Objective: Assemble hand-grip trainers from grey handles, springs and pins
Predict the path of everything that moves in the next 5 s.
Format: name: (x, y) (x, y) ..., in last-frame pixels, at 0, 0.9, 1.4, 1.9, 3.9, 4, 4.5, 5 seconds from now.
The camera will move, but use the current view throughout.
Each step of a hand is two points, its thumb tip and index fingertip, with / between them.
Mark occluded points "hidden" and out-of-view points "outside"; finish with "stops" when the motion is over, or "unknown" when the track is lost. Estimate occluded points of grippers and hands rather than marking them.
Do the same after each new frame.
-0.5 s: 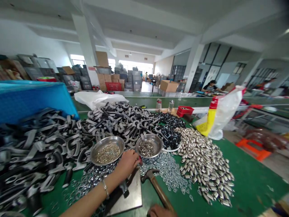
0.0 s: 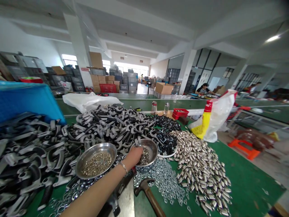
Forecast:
grey and black handle with spring: (113, 201) (113, 201) (116, 198) (116, 201) outside outside outside outside
grey and black hooked handle: hidden hidden hidden hidden (75, 131) (75, 156) outside outside
claw hammer with wooden handle: (153, 201) (153, 201) (156, 200) (145, 194) (159, 200) stops
left hand: (139, 154)/(141, 155) outside (112, 190)/(111, 194) (118, 211)/(110, 181) (61, 136)/(68, 129) (58, 157)/(66, 148) outside outside

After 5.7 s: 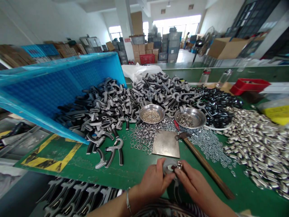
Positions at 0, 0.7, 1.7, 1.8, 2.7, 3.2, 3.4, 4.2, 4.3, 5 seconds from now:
grey and black handle with spring: (177, 183) (172, 167) (165, 150) (165, 150) (167, 150) (166, 149) (167, 150) (167, 149) (170, 148) (173, 148)
grey and black hooked handle: (166, 171) (165, 156) (159, 137) (159, 137) (159, 137) (157, 135) (160, 136) (165, 135) (164, 135) (164, 143)
claw hammer with wooden handle: (201, 160) (201, 160) (201, 160) (201, 160) hidden hidden hidden (192, 143) (191, 142) (208, 162)
left hand: (173, 174)/(167, 162) (177, 162)/(170, 148) (183, 121)/(182, 121) (182, 123)/(183, 122) (183, 115)/(183, 116) (160, 133)/(161, 133) (165, 137)/(164, 138) (171, 143)/(170, 140) (171, 146)/(167, 134) (165, 139)/(162, 129)
right hand: (176, 170)/(174, 174) (173, 149)/(172, 149) (189, 117)/(188, 115) (191, 115)/(190, 114) (172, 133)/(173, 135) (171, 135)/(172, 137) (172, 135)/(173, 136) (186, 141)/(187, 144) (184, 142)/(186, 146) (189, 136)/(188, 135)

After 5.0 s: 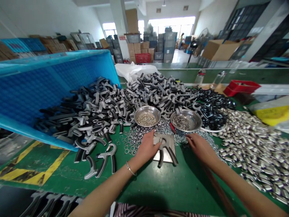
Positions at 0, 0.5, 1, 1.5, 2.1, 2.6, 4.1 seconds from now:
grey and black hooked handle: (161, 151) (155, 149) (154, 148) (154, 148) (154, 145) (155, 145) (159, 151)
claw hammer with wooden handle: (206, 169) (194, 156) (194, 156) (194, 156) (194, 156) (194, 156) hidden
red-handled tool: (173, 128) (172, 131) (171, 136) (166, 139) (171, 128) (163, 132) hidden
left hand: (161, 144)/(158, 133) (161, 153)/(158, 142) (160, 152)/(157, 142) (160, 152)/(158, 143) (160, 152)/(158, 142) (160, 151)/(158, 142) (147, 115)/(147, 116)
right hand: (187, 140)/(185, 139) (173, 134)/(174, 134) (166, 136)/(168, 137) (161, 140)/(163, 140) (166, 128)/(168, 129) (160, 132)/(163, 132) (148, 120)/(149, 115)

